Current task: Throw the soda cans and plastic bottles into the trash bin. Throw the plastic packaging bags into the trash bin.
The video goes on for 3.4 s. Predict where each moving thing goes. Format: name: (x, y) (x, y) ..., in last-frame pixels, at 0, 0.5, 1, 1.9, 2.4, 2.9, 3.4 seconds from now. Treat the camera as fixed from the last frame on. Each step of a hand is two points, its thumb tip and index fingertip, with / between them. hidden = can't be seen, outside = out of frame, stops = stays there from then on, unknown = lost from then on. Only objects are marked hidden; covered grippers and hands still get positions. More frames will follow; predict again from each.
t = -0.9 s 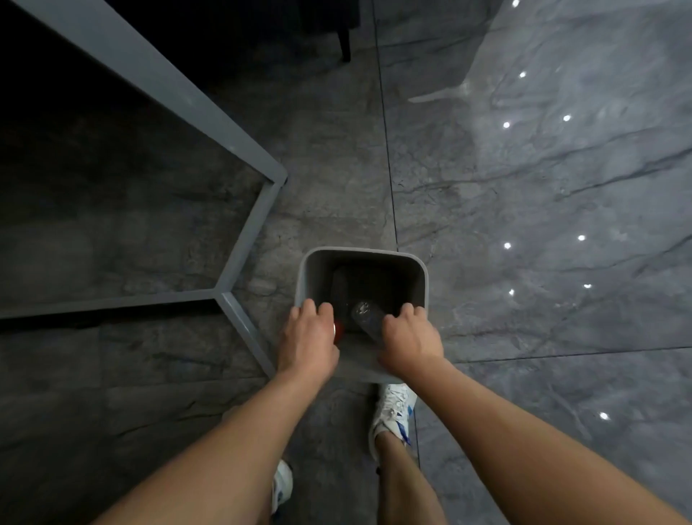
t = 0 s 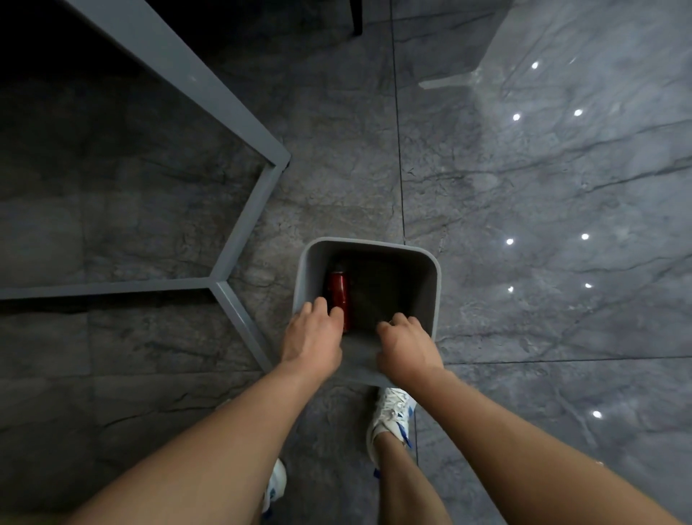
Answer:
clear plastic packaging bag: hidden outside outside outside outside (353, 254) (364, 322)
left hand: (333, 338)/(335, 317) (345, 387)/(339, 335) unknown
right hand: (387, 347)/(383, 335) (388, 372)/(393, 343) unknown

